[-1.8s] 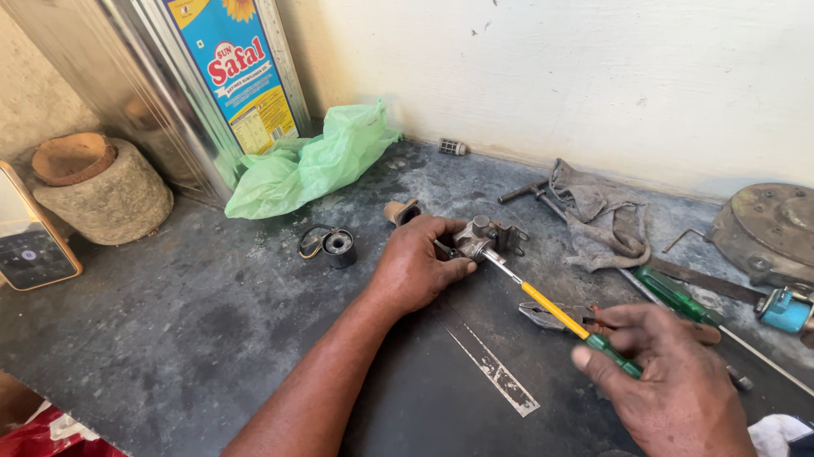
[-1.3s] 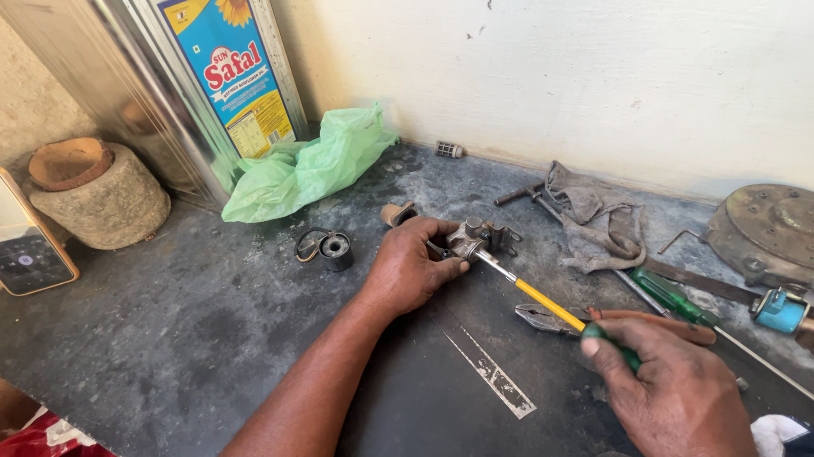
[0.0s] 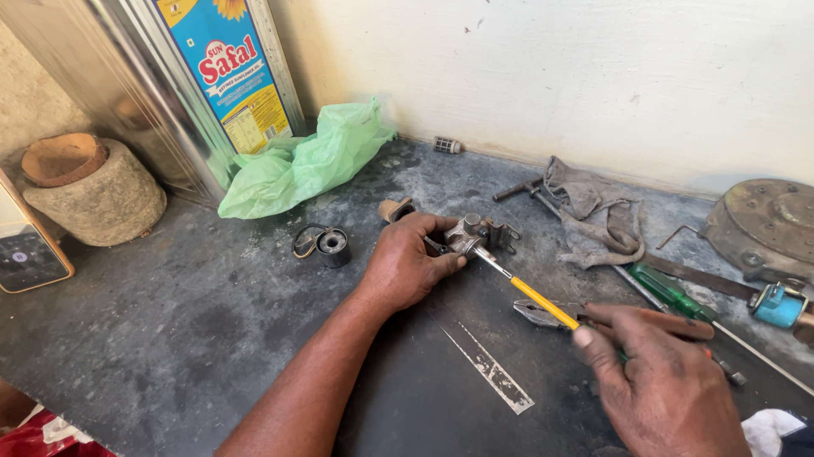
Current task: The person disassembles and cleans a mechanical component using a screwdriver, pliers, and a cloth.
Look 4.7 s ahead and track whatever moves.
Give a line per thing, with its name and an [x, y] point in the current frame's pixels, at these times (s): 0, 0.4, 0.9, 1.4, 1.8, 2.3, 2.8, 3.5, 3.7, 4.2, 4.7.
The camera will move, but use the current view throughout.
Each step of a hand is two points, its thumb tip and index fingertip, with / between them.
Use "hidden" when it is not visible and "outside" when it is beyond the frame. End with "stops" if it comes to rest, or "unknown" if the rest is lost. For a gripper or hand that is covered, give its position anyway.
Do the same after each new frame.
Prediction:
screwdriver with yellow shaft and green handle: [553, 310] [552, 309] [552, 310] [547, 309] [544, 308] [529, 307] [529, 309] [527, 312] [521, 316] [510, 358] [511, 343]
grey metal valve body: [472, 236] [472, 235] [472, 235] [470, 233] [467, 234] [460, 229] [454, 231] stops
left hand: [461, 264]/[453, 222] [461, 262]/[453, 222] [461, 261]/[453, 221] [457, 259]/[450, 221] [457, 257]/[450, 219] [449, 253]/[441, 216] [396, 217]/[404, 209] [371, 260]/[386, 253] [375, 256]/[384, 251] [380, 251]/[385, 239] [395, 242]/[394, 231]
right hand: [591, 340]/[603, 321] [573, 344]/[596, 322] [581, 343]/[600, 330] [568, 337]/[591, 318] [562, 333]/[568, 323] [551, 340]/[566, 328] [554, 348]/[570, 334] [555, 352]/[570, 335] [545, 351]/[563, 334] [543, 396]/[544, 373] [539, 378]/[544, 356]

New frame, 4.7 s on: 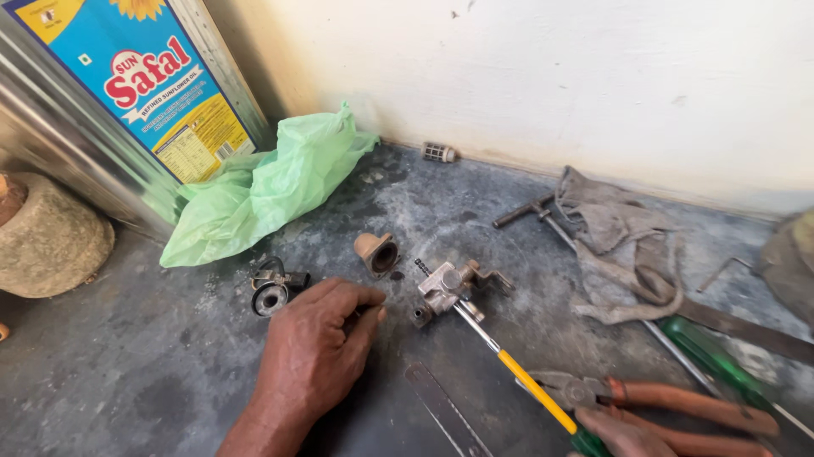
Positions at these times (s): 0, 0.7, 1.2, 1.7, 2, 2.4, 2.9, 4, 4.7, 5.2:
screwdriver with yellow shaft and green handle: [532, 387] [559, 402] [566, 413] [577, 426] [555, 403] [620, 392] [607, 399] [622, 366] [616, 364] [628, 364]
grey metal valve body: [449, 288] [464, 292] [463, 290] [463, 290] [463, 290] [463, 290] [463, 290] [467, 292] [455, 300] [460, 306]
left hand: [378, 312]/[376, 296] [436, 348]/[428, 336] [496, 399]/[482, 388] [486, 341]/[491, 337] [462, 333]/[473, 332] [455, 328]/[468, 327] [453, 323]/[470, 324] [452, 315]/[459, 324] [419, 296]/[403, 279] [466, 303]/[406, 261]
right hand: [567, 437]/[572, 404] outside/[611, 416] outside/[612, 417] outside/[624, 423] outside/[611, 419] [664, 449]/[650, 414] outside/[654, 424] [682, 438]/[678, 405] [682, 434]/[685, 399] [692, 427]/[696, 401]

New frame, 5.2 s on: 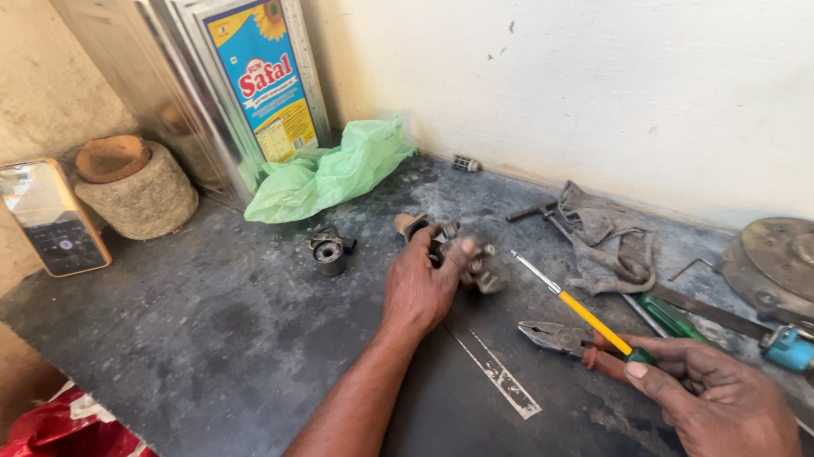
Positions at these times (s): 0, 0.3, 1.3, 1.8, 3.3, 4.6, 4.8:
screwdriver with yellow shaft and green handle: [594, 322] [593, 318] [573, 331] [572, 330] [577, 321] stops
grey metal valve body: [471, 263] [466, 249] [487, 247] stops
left hand: [478, 243]/[435, 224] [509, 280]/[432, 218] [507, 300]/[467, 216] [510, 302]/[467, 212] [508, 304]/[483, 203] stops
right hand: [637, 364]/[643, 352] [634, 363]/[640, 348] [605, 366]/[608, 352] [599, 366]/[599, 348] [609, 360]/[617, 353] [608, 360]/[609, 350] [596, 352]/[607, 343]

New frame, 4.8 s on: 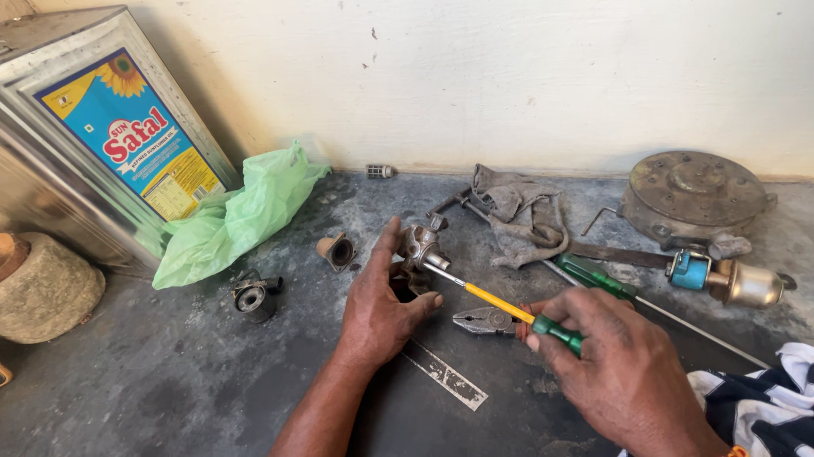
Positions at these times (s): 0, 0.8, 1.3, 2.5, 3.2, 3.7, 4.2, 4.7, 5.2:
screwdriver with yellow shaft and green handle: [502, 306] [499, 311] [499, 314] [489, 313] [483, 310] [484, 309] [486, 311] [482, 317] [494, 305]
grey metal valve body: [417, 250] [417, 250] [417, 250] [403, 256] [405, 254] [407, 256] [408, 258] [404, 257] [388, 253]
left hand: [440, 304]/[392, 214] [440, 303]/[392, 214] [434, 301]/[397, 224] [402, 285]/[383, 228] [413, 282]/[383, 229] [418, 285]/[384, 228] [407, 284]/[391, 228] [399, 278]/[385, 230] [403, 269]/[374, 232]
right hand: [523, 331]/[535, 318] [525, 346]/[538, 313] [524, 337]/[534, 321] [522, 351]/[529, 324] [509, 349]/[518, 315] [517, 352]/[524, 315] [515, 357]/[519, 311] [505, 347]/[510, 323] [532, 348]/[535, 319]

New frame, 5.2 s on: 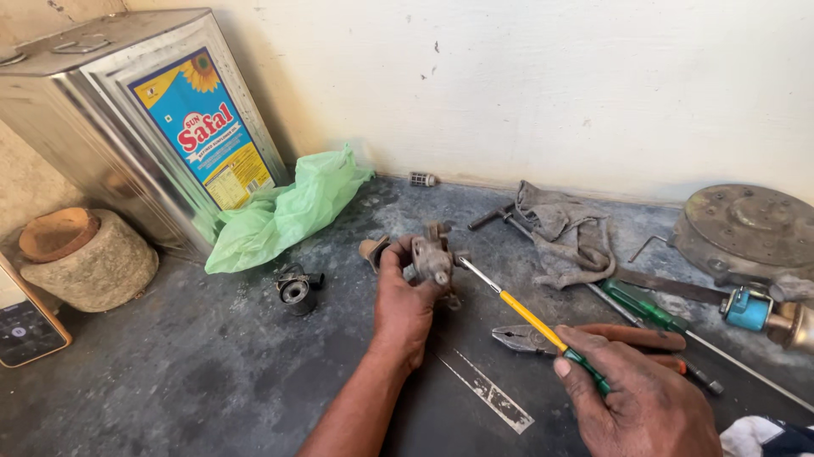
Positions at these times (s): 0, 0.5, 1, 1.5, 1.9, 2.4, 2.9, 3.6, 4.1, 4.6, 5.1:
screwdriver with yellow shaft and green handle: [535, 322] [528, 327] [528, 328] [528, 328] [526, 325] [521, 331] [512, 339] [519, 336] stops
left hand: [447, 277]/[420, 238] [454, 289]/[436, 246] [458, 289]/[443, 249] [453, 293]/[441, 244] [454, 294]/[446, 242] [450, 261]/[444, 242] [454, 266]/[443, 239] [403, 244]/[427, 236] [408, 243]/[431, 236] [415, 245]/[436, 238] [413, 244]/[440, 239]
right hand: [573, 371]/[577, 342] [563, 377]/[565, 342] [563, 376]/[565, 342] [567, 382]/[566, 343] [562, 381]/[561, 337] [552, 376]/[557, 336] [540, 360]/[543, 356] [559, 381]/[561, 348] [564, 381]/[565, 350] [560, 383]/[561, 353] [558, 375]/[564, 362]

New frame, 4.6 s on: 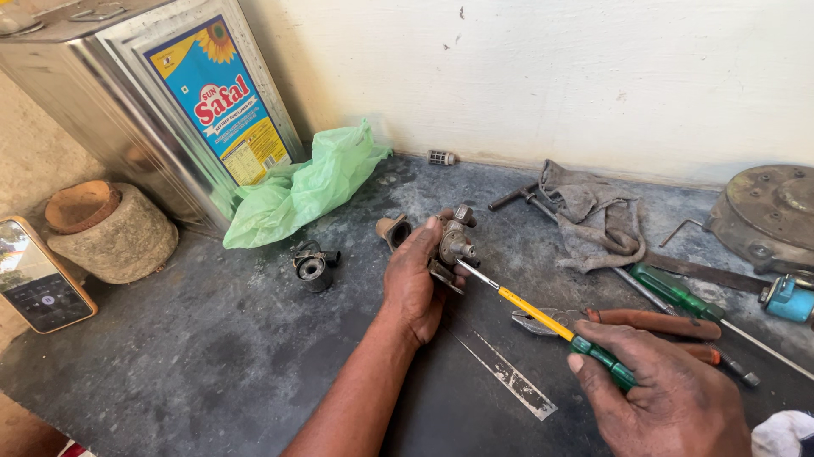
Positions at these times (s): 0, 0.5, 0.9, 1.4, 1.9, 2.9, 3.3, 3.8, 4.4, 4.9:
screwdriver with yellow shaft and green handle: [543, 320] [541, 321] [542, 326] [553, 319] [547, 329] [534, 320] [524, 327] [519, 333] [539, 319] [539, 320]
left hand: [433, 220]/[454, 213] [431, 219]/[459, 215] [436, 220]/[460, 216] [446, 225]/[466, 218] [448, 228]/[466, 220] [437, 224]/[460, 212] stops
right hand: [583, 366]/[584, 336] [580, 358]/[587, 344] [587, 354]/[587, 350] [593, 366]/[601, 324] [580, 372]/[593, 341] [573, 358]/[582, 325] [545, 361]/[560, 341] [548, 361]/[550, 360] [577, 359]/[582, 335] [575, 360]/[579, 337]

